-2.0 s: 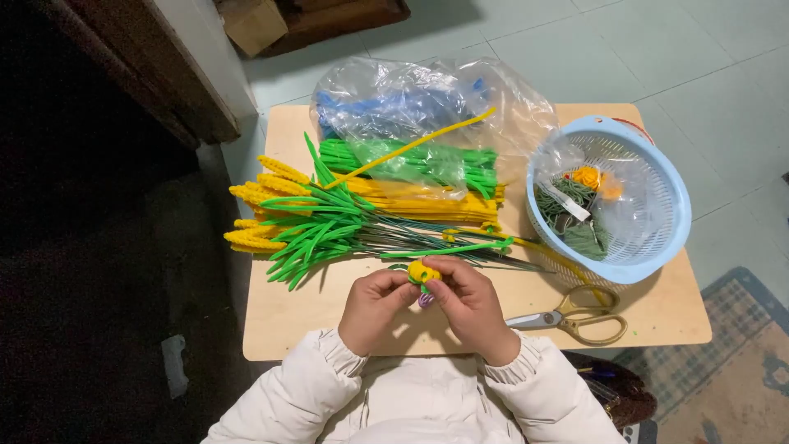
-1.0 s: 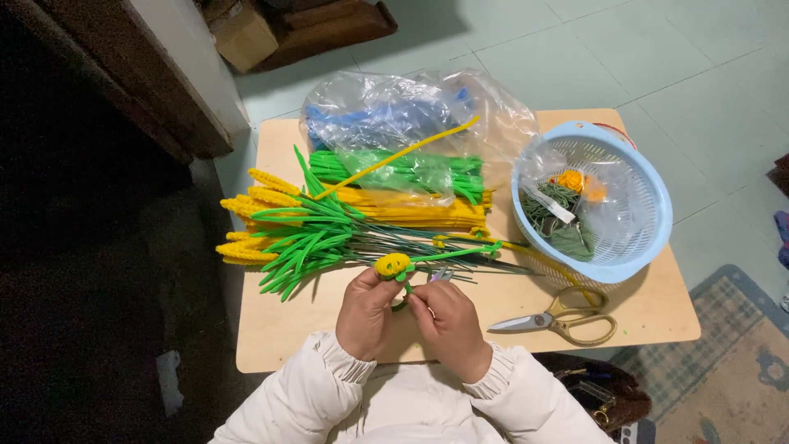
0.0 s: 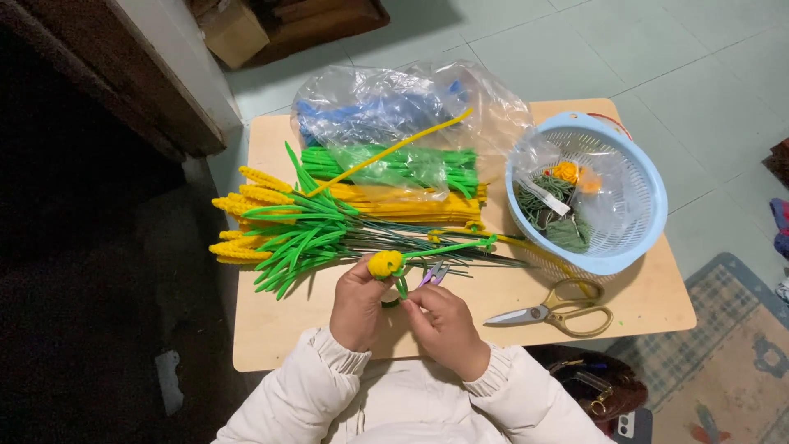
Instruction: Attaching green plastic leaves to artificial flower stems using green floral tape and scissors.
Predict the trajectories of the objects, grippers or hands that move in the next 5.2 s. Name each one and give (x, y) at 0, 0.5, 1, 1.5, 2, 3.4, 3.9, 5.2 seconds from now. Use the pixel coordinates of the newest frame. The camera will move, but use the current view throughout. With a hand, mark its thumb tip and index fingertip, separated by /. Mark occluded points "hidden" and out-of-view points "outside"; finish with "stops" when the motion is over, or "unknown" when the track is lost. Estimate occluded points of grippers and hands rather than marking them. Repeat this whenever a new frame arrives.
yellow pipe-cleaner flower with short green stem: (390, 269) (378, 262) (390, 257) (389, 265) (401, 258) (342, 302) stops
left hand: (398, 278)/(397, 262) (394, 262)/(386, 251) (404, 274)/(407, 269) (410, 281)/(411, 278) (403, 277)/(414, 274) (346, 325)/(309, 298) (343, 321)/(324, 303) (340, 311)/(340, 310)
right hand: (406, 302)/(404, 307) (400, 291)/(396, 298) (409, 293)/(415, 308) (411, 297)/(410, 305) (406, 297)/(409, 304) (454, 296)/(456, 289) (448, 308)/(444, 306) (471, 323)/(489, 287)

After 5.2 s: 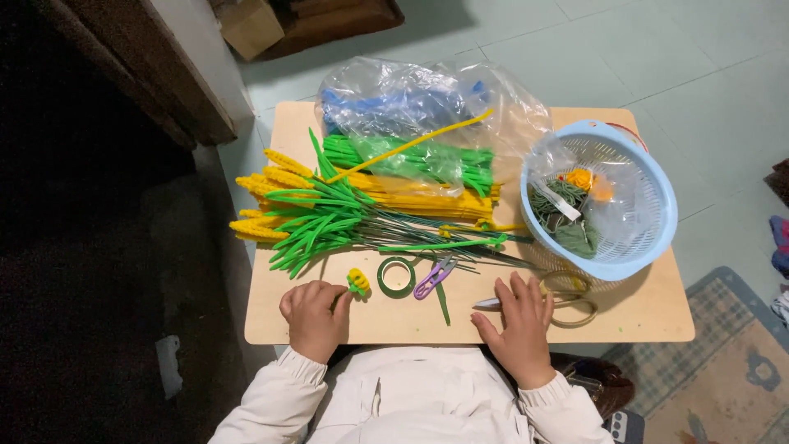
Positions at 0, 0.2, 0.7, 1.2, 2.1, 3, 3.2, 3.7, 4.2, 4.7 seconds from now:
yellow pipe-cleaner flower with short green stem: (355, 286) (345, 269) (338, 266) (335, 271) (344, 270) stops
left hand: (349, 296)/(349, 295) (338, 281)/(339, 282) (336, 275)/(340, 277) (331, 280)/(324, 274) (340, 283)/(330, 273) (399, 323)/(404, 323) stops
right hand: (476, 317)/(496, 284) (489, 312)/(507, 290) (489, 311)/(506, 295) (494, 309)/(505, 296) (497, 312)/(492, 308) (482, 308)/(482, 316) stops

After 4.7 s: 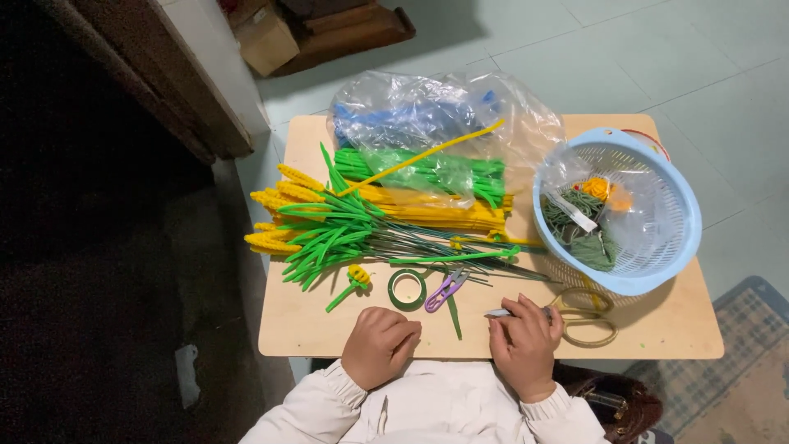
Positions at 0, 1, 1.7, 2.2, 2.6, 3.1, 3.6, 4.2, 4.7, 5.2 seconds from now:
green pipe cleaner with leaf loops: (455, 258) (461, 245) (470, 304) (460, 302) (459, 307) (484, 330) (480, 335) (479, 342) (456, 283) (453, 285)
left hand: (415, 333)/(419, 333) (407, 290)/(408, 294) (422, 353)/(415, 351) (465, 295)/(460, 310) (462, 300)/(468, 318) (465, 291)/(497, 303) (475, 318)/(475, 328) (473, 333)/(467, 334) (455, 281)/(448, 277) (444, 275)/(464, 272)
right hand: (495, 320)/(496, 326) (501, 293)/(500, 265) (499, 282)/(487, 265) (473, 292)/(473, 291) (476, 295)/(460, 289) (465, 310)/(463, 314) (460, 328)/(453, 333) (456, 337)/(448, 343) (457, 288)/(457, 288) (458, 289)/(452, 294)

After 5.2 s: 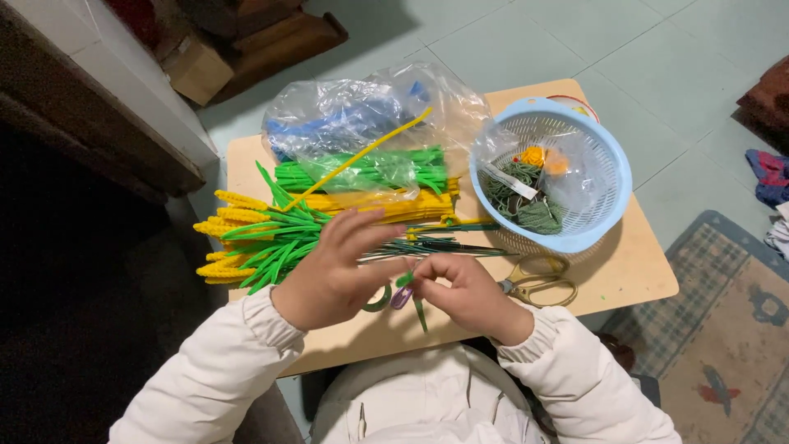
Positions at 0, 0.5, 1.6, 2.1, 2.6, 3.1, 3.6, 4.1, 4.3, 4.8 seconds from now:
green pipe cleaner with leaf loops: (406, 280) (401, 284) (395, 261) (277, 293) (381, 307) (360, 306) (352, 319) (345, 316) (334, 319) (354, 314)
purple thread snips: (402, 295) (402, 295) (402, 295) (402, 295) (386, 303) (441, 275) stops
left hand: (393, 273)/(410, 266) (403, 286)/(393, 280) (400, 264)/(408, 269) (276, 290)/(273, 286) (383, 316)/(376, 316) (363, 303)/(370, 299) (362, 291)/(363, 287) (342, 271)/(346, 269) (334, 276)/(336, 273) (360, 280)/(362, 274)
right hand: (413, 283)/(408, 289) (407, 288)/(404, 286) (400, 277)/(398, 285) (422, 264)/(415, 255) (401, 306)/(402, 300) (449, 304)/(447, 304) (397, 279)/(402, 283) (402, 271)/(390, 266) (414, 325)/(387, 315) (408, 313)/(402, 312)

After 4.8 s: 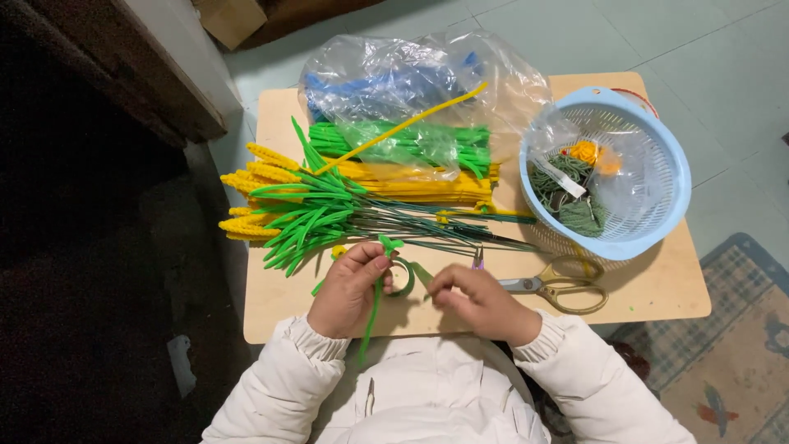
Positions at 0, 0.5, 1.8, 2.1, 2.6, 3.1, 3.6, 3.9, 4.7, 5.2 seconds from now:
green pipe cleaner with leaf loops: (377, 290) (410, 282) (430, 255) (433, 257) (441, 272) (448, 266) (451, 255) (449, 256) (467, 261) (465, 263)
roll of green floral tape: (396, 276) (426, 308) (440, 305) stops
left hand: (388, 256)/(390, 251) (414, 261)/(415, 254) (415, 263)/(422, 252) (415, 259)/(422, 254) (426, 276)/(428, 275) (446, 289)/(436, 273) (439, 263)/(448, 258) (436, 266)/(448, 268) (455, 274)/(457, 260) (457, 274)/(458, 264)
right hand: (433, 296)/(428, 294) (425, 261)/(428, 261) (429, 259)/(425, 261) (435, 261)/(434, 261) (440, 274)/(435, 268) (445, 267)/(447, 268) (446, 259)/(451, 262) (445, 264)/(460, 263) (468, 255)/(462, 256) (467, 260)/(463, 263)

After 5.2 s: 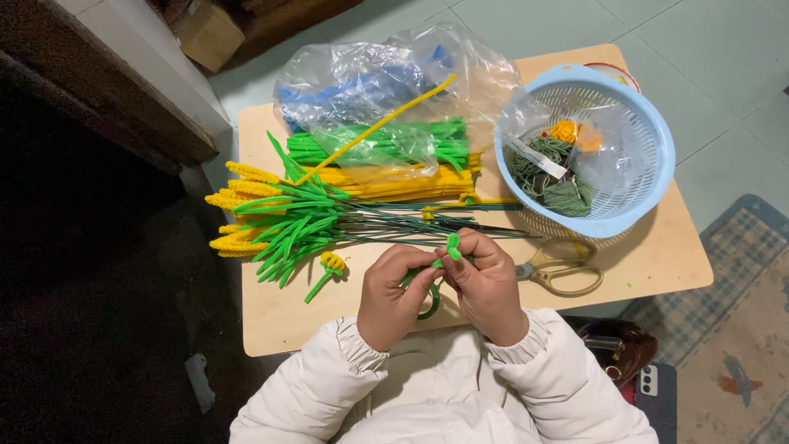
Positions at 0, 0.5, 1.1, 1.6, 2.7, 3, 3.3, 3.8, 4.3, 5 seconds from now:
green pipe cleaner with leaf loops: (445, 255) (452, 254) (445, 256) (433, 251) (438, 260) (440, 269) (441, 277) (433, 270) (427, 264) (427, 259)
left hand: (436, 267)/(437, 257) (439, 268)/(442, 263) (434, 268)/(437, 267) (431, 266)/(430, 236) (428, 263)/(425, 254) (429, 266)/(429, 267) (434, 269)/(436, 268) (422, 268)/(422, 265) (423, 267)/(420, 269) (415, 261)/(427, 262)
right hand: (448, 252)/(444, 255) (446, 259)/(457, 263) (437, 279)/(431, 236) (438, 255)/(433, 250) (437, 260)/(436, 254) (441, 281)/(441, 265) (444, 276)/(438, 272) (431, 274)/(432, 262) (423, 277)/(435, 264) (423, 267)/(416, 244)

